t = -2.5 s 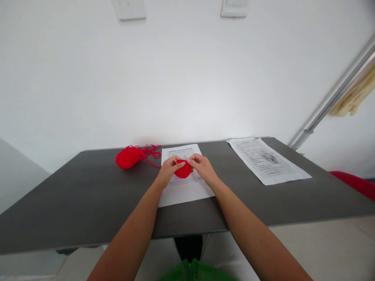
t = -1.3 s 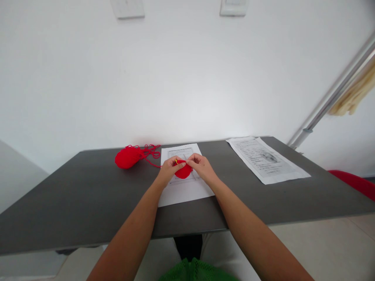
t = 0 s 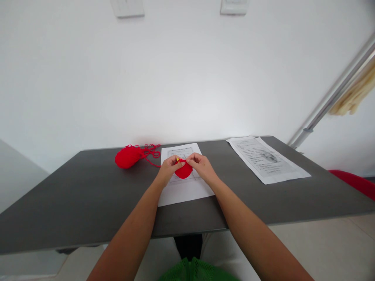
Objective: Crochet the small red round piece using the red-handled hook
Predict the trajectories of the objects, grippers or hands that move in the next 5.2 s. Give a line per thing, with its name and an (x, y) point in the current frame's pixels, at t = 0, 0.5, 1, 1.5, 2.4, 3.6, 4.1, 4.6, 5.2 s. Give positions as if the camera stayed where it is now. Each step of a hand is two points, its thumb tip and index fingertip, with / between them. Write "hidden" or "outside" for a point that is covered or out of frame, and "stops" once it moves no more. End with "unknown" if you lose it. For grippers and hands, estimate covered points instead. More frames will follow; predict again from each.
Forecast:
small red round crochet piece: (183, 169) (184, 170) (183, 170) (183, 167) (176, 159) (165, 155) stops
red-handled crochet hook: (192, 167) (191, 167) (192, 167) (193, 166) (190, 165) (203, 144) (207, 154) (204, 155) (203, 156)
left hand: (186, 162)/(182, 163) (186, 163)/(183, 164) (187, 163)/(184, 164) (183, 162)/(182, 159) (173, 157)/(170, 158) (162, 158)/(159, 156) stops
right hand: (187, 161)/(188, 163) (187, 161)/(189, 163) (187, 162)/(188, 163) (189, 157)/(189, 161) (194, 168)/(192, 168) (201, 152)/(202, 150) (200, 151)/(196, 151) (199, 153)/(195, 157) (197, 154)/(195, 157)

